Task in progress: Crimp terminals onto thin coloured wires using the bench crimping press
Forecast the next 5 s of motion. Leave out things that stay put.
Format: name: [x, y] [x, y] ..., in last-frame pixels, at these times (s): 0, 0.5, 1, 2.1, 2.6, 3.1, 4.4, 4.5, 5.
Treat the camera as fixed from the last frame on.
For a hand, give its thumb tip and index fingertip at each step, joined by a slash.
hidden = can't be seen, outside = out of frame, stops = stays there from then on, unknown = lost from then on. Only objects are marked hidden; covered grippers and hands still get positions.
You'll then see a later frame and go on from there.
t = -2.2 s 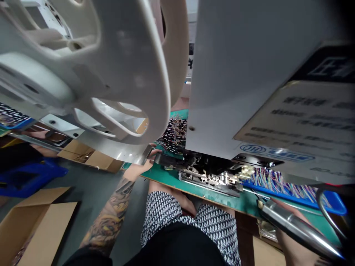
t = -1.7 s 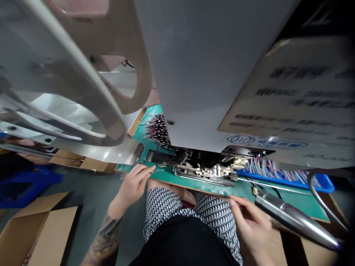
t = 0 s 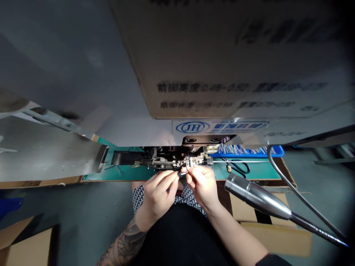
left hand: [175, 176]/[181, 174] [174, 176]/[180, 175] [176, 178]/[179, 179] [174, 176]/[177, 176] [177, 181]/[178, 186] [177, 178]/[179, 180] stops
right hand: [186, 163]/[187, 180] [184, 165]/[185, 182] [186, 167]/[182, 173] [182, 165]/[183, 179] [183, 170]/[180, 176] [182, 165]/[183, 178] [185, 165]/[183, 175] stops

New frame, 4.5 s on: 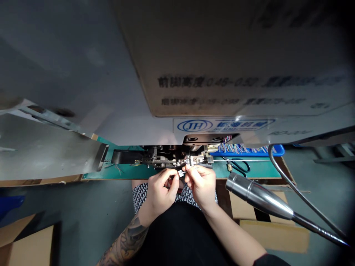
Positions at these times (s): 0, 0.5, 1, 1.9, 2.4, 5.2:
left hand: [176, 175]/[178, 177] [175, 176]/[178, 177] [179, 176]/[181, 180] [178, 175]/[180, 177] [177, 174]/[179, 177] [154, 184]/[153, 188]

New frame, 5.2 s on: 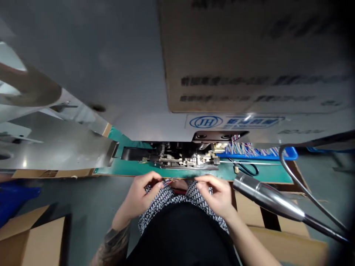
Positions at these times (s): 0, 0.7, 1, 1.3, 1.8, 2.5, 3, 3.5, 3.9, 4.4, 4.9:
short black cable with coloured wires: [166, 181] [185, 177] [187, 178] [188, 177] [187, 174] [187, 176] [187, 175] [187, 171] stops
left hand: [161, 182]/[159, 186] [179, 180]/[176, 189] [181, 181]/[179, 189] [185, 178]/[187, 180] [184, 175]/[185, 175] [182, 178]/[183, 184] [182, 177]/[182, 183] [180, 174]/[183, 175] [179, 173]/[182, 174] [178, 176]/[178, 183] [179, 174]/[182, 178]

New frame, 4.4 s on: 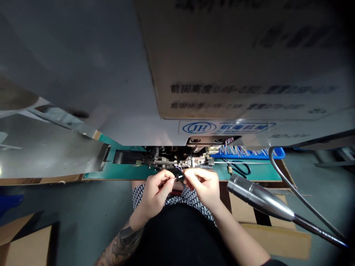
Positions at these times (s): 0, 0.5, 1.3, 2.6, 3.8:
left hand: [173, 178]/[173, 185] [174, 176]/[176, 180] [173, 179]/[177, 179] [174, 177]/[176, 180] [176, 174]/[179, 177]

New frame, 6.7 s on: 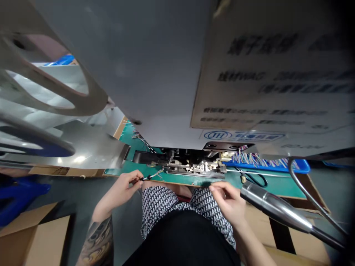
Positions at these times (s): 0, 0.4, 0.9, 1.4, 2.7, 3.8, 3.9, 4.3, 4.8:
short black cable with coloured wires: [150, 177] [183, 188] [193, 188] [193, 184] [196, 186] [194, 182] stops
left hand: [144, 179]/[143, 182] [175, 188]/[177, 192] [186, 188]/[187, 191] [189, 186]/[189, 188] [194, 189]/[192, 192] [192, 184]/[190, 188] [193, 185]/[190, 189] [191, 182]/[191, 185] [191, 182]/[189, 187]

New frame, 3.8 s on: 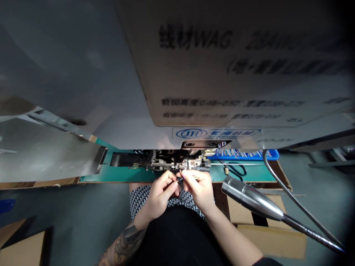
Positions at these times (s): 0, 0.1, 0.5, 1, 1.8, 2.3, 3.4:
right hand: [181, 170]/[177, 181] [183, 171]/[178, 180] [184, 169]/[178, 174] [183, 175]/[180, 177] [181, 167]/[179, 179] [183, 168]/[182, 180] [185, 172]/[182, 174]

